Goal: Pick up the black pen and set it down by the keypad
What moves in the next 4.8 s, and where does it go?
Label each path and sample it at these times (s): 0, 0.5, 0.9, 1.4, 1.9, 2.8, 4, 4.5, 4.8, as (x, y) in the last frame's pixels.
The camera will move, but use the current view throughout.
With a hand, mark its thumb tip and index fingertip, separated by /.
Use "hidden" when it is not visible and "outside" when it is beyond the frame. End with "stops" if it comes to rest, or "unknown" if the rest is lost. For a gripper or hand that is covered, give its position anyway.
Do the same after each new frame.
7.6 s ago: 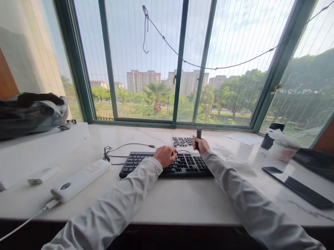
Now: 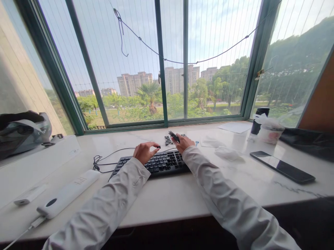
black pen-shaped brush tool: (175, 138) (180, 140) (180, 141) (180, 142) (180, 142) (180, 143) (176, 138) (186, 133) (170, 143)
black keyboard cable: (105, 158) (105, 158) (105, 158) (105, 158) (105, 158) (105, 158) (105, 164) (96, 160) (96, 160)
left hand: (160, 149)/(159, 147) (158, 146)/(158, 145) (162, 145)/(161, 145) (163, 145)/(162, 144) (163, 146)/(163, 145) (152, 144)/(152, 143) (111, 157)/(109, 155) (155, 169)/(156, 165) (156, 174)/(157, 168)
right hand: (172, 138)/(174, 140) (179, 142)/(182, 142) (179, 144)/(183, 144) (179, 144)/(182, 144) (179, 145)/(183, 144) (180, 145)/(183, 144) (176, 140)/(179, 141) (178, 129)/(182, 138) (161, 141)/(169, 150)

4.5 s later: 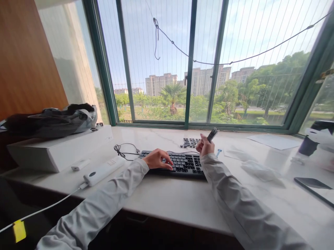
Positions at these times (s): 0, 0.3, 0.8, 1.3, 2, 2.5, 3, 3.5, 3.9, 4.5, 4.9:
black pen-shaped brush tool: (210, 138) (191, 146) (185, 150) (184, 151) (179, 152) (178, 151) (179, 149) (177, 149) (181, 150) stops
right hand: (201, 133)/(204, 143) (182, 142)/(188, 152) (175, 147)/(181, 156) (174, 148)/(180, 156) (170, 148)/(176, 157) (170, 148)/(176, 156) (169, 148)/(174, 155) (168, 147)/(172, 155) (172, 147)/(176, 156) stops

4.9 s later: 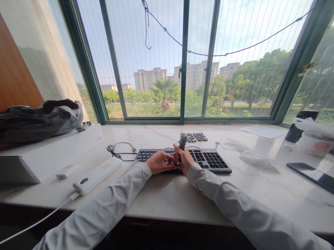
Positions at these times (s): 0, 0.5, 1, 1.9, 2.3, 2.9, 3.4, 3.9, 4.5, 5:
black pen-shaped brush tool: (182, 146) (184, 146) (186, 146) (183, 147) (184, 147) (184, 150) (184, 151) (192, 142) (180, 151) (194, 147)
black keycap: hidden hidden hidden hidden hidden hidden hidden (175, 158) (169, 151) (168, 147)
left hand: (177, 169)/(178, 165) (176, 169)/(178, 166) (178, 171)/(178, 166) (177, 170)/(178, 166) (177, 170)/(176, 166) (177, 170)/(174, 165) (177, 169)/(172, 166) (176, 160)/(173, 158) (171, 154)/(168, 150) (168, 149)/(167, 147)
right hand: (173, 143)/(178, 152) (176, 142)/(179, 150) (177, 141)/(181, 149) (174, 145)/(178, 153) (174, 145)/(178, 158) (173, 147)/(177, 160) (172, 149)/(176, 162) (180, 139)/(185, 153) (181, 152)/(180, 150) unknown

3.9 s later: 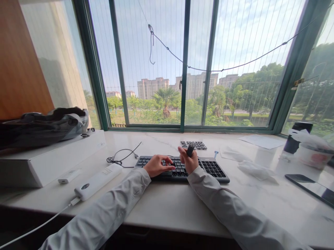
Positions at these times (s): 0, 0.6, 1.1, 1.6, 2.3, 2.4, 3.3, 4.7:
black pen-shaped brush tool: (190, 151) (179, 159) (193, 156) (204, 153) stops
black keycap: (174, 165) (168, 158) (166, 155) (173, 150) (176, 149) stops
left hand: (175, 168)/(172, 165) (170, 162)/(168, 158) (167, 157)/(166, 155) (174, 151)/(172, 150) (177, 151)/(176, 150) (177, 151)/(176, 150) (177, 151)/(175, 149) (142, 148)/(142, 149)
right hand: (178, 148)/(183, 161) (180, 160)/(179, 158) unknown

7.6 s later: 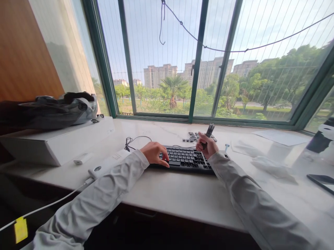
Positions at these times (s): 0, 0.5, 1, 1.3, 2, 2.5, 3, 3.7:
black pen-shaped brush tool: (208, 135) (192, 141) (188, 144) (187, 145) (186, 145) (184, 144) (182, 149) (178, 156)
right hand: (199, 132)/(205, 142) (182, 137)/(188, 148) (178, 140)/(183, 147) (177, 140)/(183, 146) (178, 138)/(181, 147) (176, 141)/(181, 150) unknown

